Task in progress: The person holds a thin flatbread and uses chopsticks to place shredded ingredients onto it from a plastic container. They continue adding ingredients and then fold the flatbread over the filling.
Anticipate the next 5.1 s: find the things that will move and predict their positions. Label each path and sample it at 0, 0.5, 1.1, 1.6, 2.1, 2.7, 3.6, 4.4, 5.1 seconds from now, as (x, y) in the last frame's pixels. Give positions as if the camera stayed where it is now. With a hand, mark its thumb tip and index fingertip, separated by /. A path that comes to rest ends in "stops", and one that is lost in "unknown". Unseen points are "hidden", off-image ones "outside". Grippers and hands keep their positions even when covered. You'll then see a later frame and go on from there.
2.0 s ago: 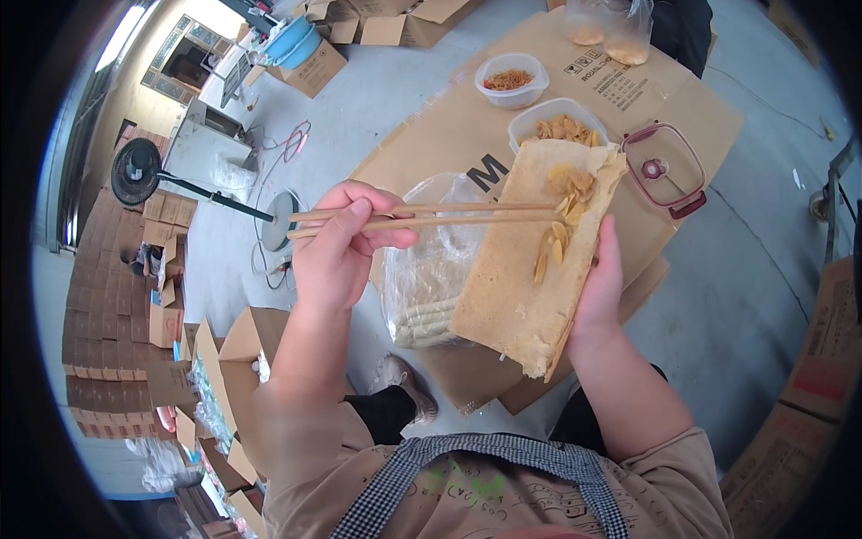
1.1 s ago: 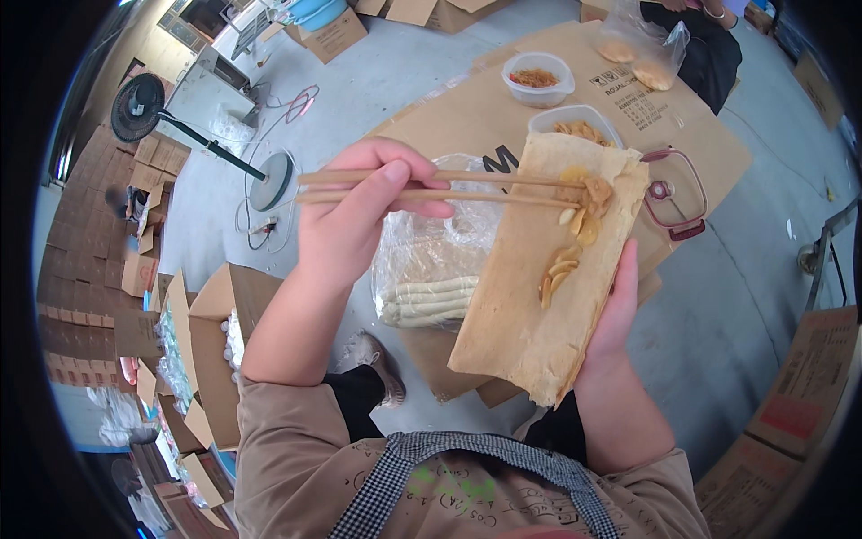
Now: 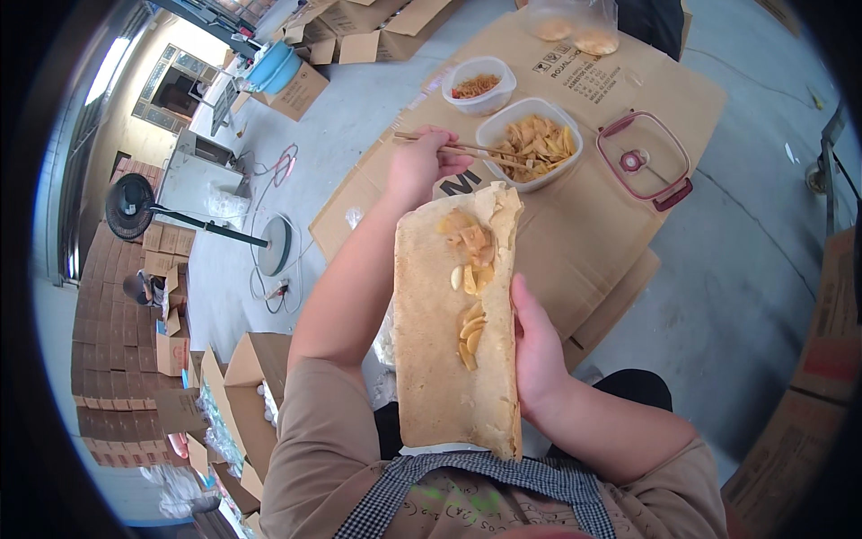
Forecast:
thin folded flatbread: (457, 323) (459, 318) (468, 313) (517, 271) (509, 270) (468, 305) hidden (469, 304) (476, 293)
pair of wooden chopsticks: (462, 150) (471, 149) (460, 152) (410, 152) (400, 230) (458, 158) (466, 144) (475, 147) (457, 159)
meat and potato filling: (474, 280) (477, 275) (487, 272) (544, 225) (535, 224) (486, 270) hidden (490, 268) (498, 257)
left hand: (440, 133)/(451, 137) (451, 135)/(461, 140) (425, 139)/(439, 144) (355, 148)/(373, 149) (331, 216)/(354, 224) (443, 143)/(454, 149) (462, 129)/(475, 138) (468, 130)/(480, 141) (426, 147)/(441, 149)
right hand: (517, 274)/(453, 272) (517, 272)/(456, 264) (532, 265)/(465, 261) (585, 229)/(530, 212) (583, 235)/(521, 219) (532, 261)/(469, 256) unknown

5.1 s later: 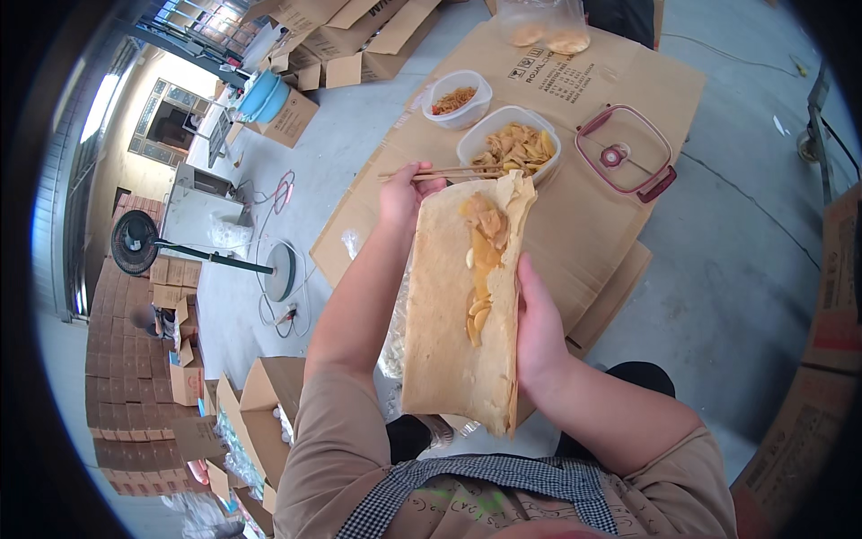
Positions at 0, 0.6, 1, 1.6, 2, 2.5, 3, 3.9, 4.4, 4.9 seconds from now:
thin folded flatbread: (463, 303) (493, 279) (503, 268) (494, 280) (490, 291) (454, 317) (458, 315) (498, 285) (455, 328) (452, 329)
pair of wooden chopsticks: (443, 174) (422, 158) (402, 200) (359, 291) (343, 279) (447, 171) (446, 170) (396, 247) (436, 176) (461, 163)
meat and potato filling: (481, 267) (515, 242) (523, 230) (515, 240) (510, 251) (466, 284) (473, 279) (523, 244) (474, 290) (470, 293)
left hand: (412, 165)/(426, 166) (388, 157)/(402, 155) (347, 187)/(368, 189) (312, 282)/(339, 282) (271, 272)/(298, 275) (423, 157)/(433, 159) (418, 157)/(431, 162) (330, 236)/(350, 237) (403, 164)/(414, 165) (442, 149)/(452, 155)
right hand: (522, 255)/(466, 252) (553, 229)/(505, 222) (561, 217)/(513, 206) (562, 229)/(496, 215) (552, 237)/(490, 231) (506, 266)/(448, 266) (513, 260)/(455, 262) (566, 228)/(514, 213) (510, 273)/(457, 268) (509, 277)/(453, 273)

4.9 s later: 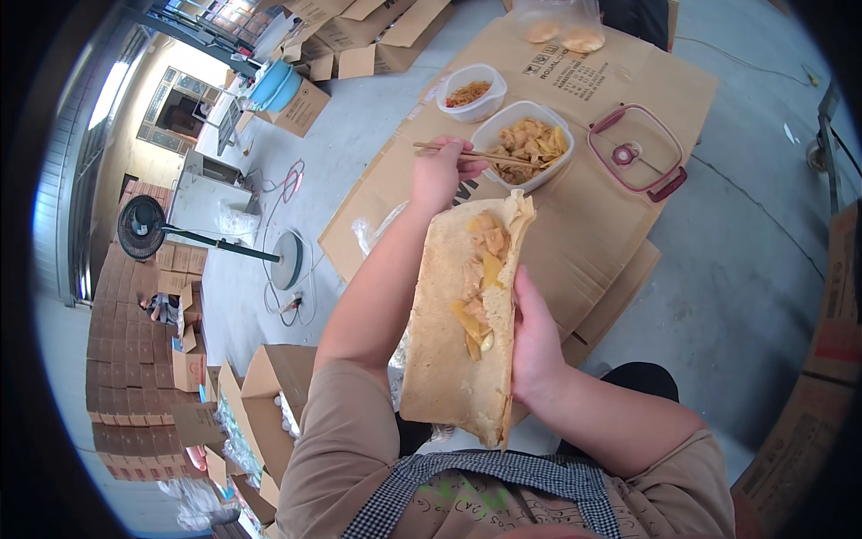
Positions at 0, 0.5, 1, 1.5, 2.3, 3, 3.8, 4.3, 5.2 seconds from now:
thin folded flatbread: (462, 318) (480, 304) (502, 286) (505, 286) (466, 317) (467, 313) (520, 270) (513, 277) (463, 318)
pair of wooden chopsticks: (474, 155) (440, 153) (374, 246) (368, 296) (485, 151) (460, 142) (371, 296) (367, 327) (464, 159)
meat and potato filling: (481, 283) (502, 269) (527, 243) (531, 252) (488, 289) (490, 288) (544, 239) (537, 249) (483, 294)
left hand: (456, 141)/(466, 147) (401, 146)/(417, 147) (313, 220)/(334, 228) (315, 268)/(339, 279) (477, 134)/(486, 140) (442, 123)/(453, 129) (312, 290)/(334, 291) (311, 329)/(333, 330) (472, 147)/(482, 155)
right hand: (521, 268)/(465, 263) (539, 252)/(487, 244) (570, 231)/(513, 213) (573, 228)/(515, 212) (528, 263)/(472, 259) (528, 263)/(473, 258) (592, 218)/(541, 193) (589, 225)/(532, 201) (521, 266)/(465, 260)

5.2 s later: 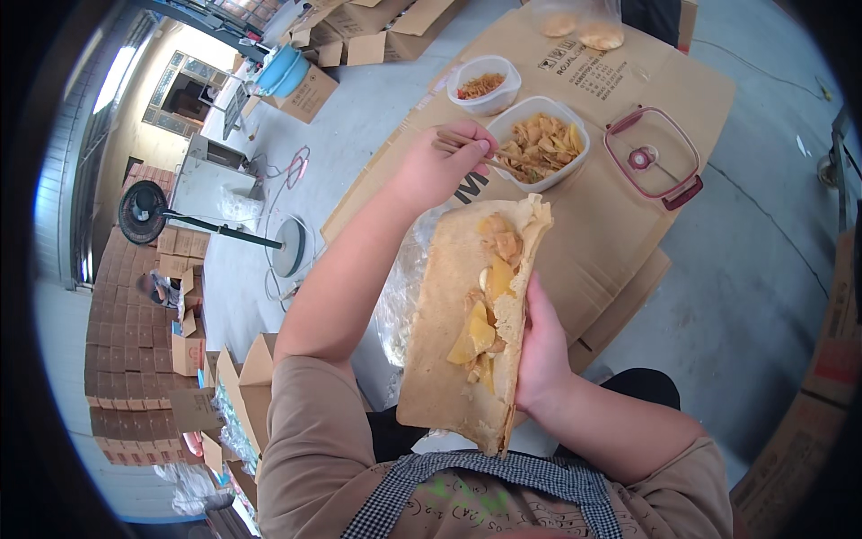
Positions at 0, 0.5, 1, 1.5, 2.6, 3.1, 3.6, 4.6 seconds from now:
thin folded flatbread: (467, 323) (467, 322) (468, 321) (468, 320) (473, 309) (516, 279) (540, 246) (488, 342)
pair of wooden chopsticks: (474, 155) (483, 145) (478, 154) (477, 144) (443, 153) (443, 143) (423, 140) (337, 403)
meat and potato filling: (489, 299) (486, 299) (486, 298) (487, 298) (495, 289) (536, 258) (562, 224) (501, 310)
left hand: (483, 142)/(494, 151) (478, 128)/(488, 138) (490, 149)/(498, 154) (465, 128)/(475, 136) (411, 149)/(426, 148) (409, 144)/(423, 142) (382, 142)/(398, 138) (306, 415)/(326, 403)

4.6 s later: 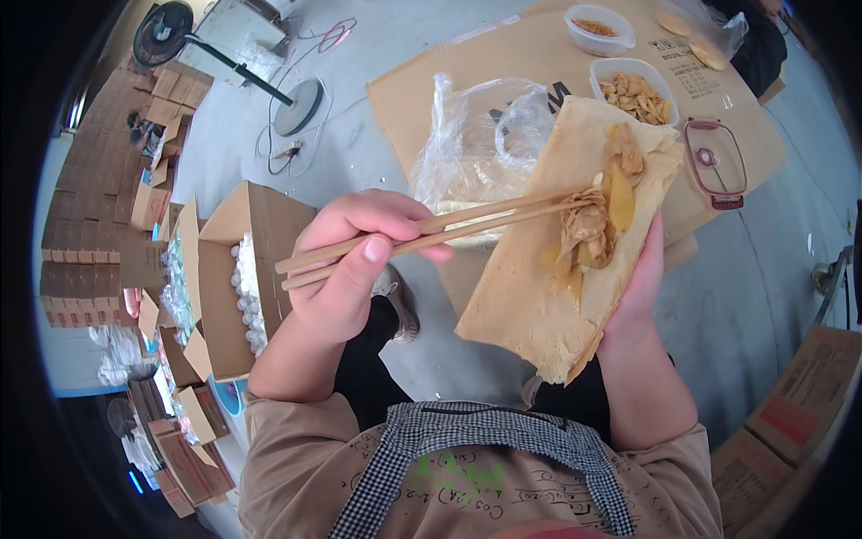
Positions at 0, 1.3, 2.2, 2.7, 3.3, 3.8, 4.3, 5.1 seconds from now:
thin folded flatbread: (571, 236) (541, 243) (550, 247) (547, 248) (546, 248) (553, 244) (554, 243) (542, 246)
pair of wooden chopsticks: (431, 234) (361, 223) (348, 250) (358, 232) (368, 240) (344, 269) (364, 291) (390, 242)
meat and potato filling: (598, 209) (557, 223) (562, 233) (561, 231) (560, 233) (573, 226) (572, 224) (558, 236)
left hand: (374, 242)/(406, 233) (278, 210)/(316, 217) (286, 245)/(320, 250) (296, 233)/(329, 234) (317, 239)/(347, 243) (284, 269)/(317, 269) (317, 278)/(349, 287) (330, 246)/(358, 247)
right hand: (649, 202)/(596, 165) (613, 207)/(545, 181) (617, 213)/(551, 189) (617, 212)/(545, 189) (618, 214)/(550, 190) (626, 206)/(565, 179) (626, 202)/(565, 173) (614, 203)/(551, 178)

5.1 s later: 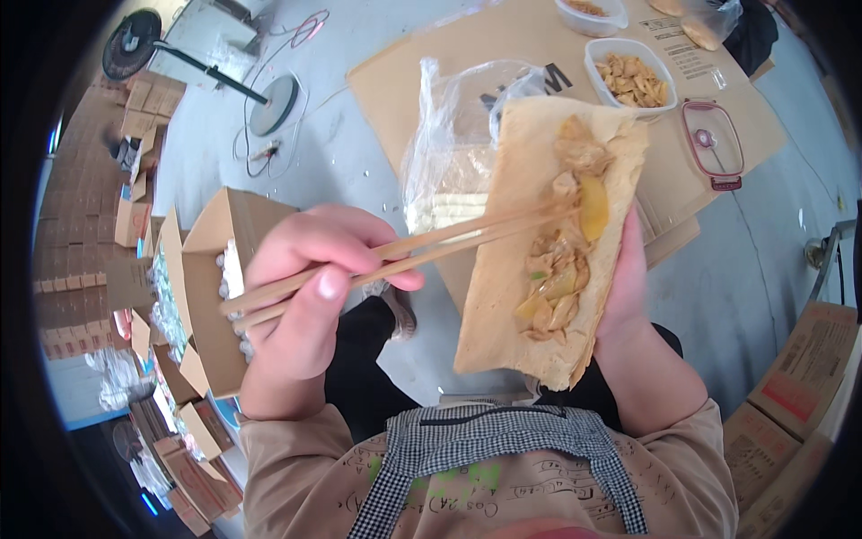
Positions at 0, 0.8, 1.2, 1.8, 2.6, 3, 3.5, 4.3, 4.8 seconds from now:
thin folded flatbread: (552, 240) (563, 217) (574, 207) (565, 212) (585, 177) (612, 161) (569, 226) (488, 251) (491, 250)
pair of wooden chopsticks: (399, 257) (567, 46) (576, 40) (571, 27) (544, 17) (525, 3) (414, 260) (273, 363) (271, 364)
meat and potato filling: (568, 229) (578, 213) (587, 206) (577, 209) (602, 174) (631, 155) (591, 211) (507, 240) (510, 235)
left hand: (328, 271)/(359, 266) (560, 29)/(568, 39) (574, 20)/(577, 33) (574, 13)/(574, 21) outside outside (310, 242)/(351, 249) (236, 359)/(265, 357) (239, 363)/(269, 360)
right hand: (626, 192)/(558, 167) (619, 189)/(563, 157) (623, 183)/(571, 148) (611, 182)/(557, 149) (646, 159)/(597, 128) (679, 147)/(640, 111) (656, 181)/(592, 145) (568, 188)/(494, 166) (565, 186)/(498, 166)

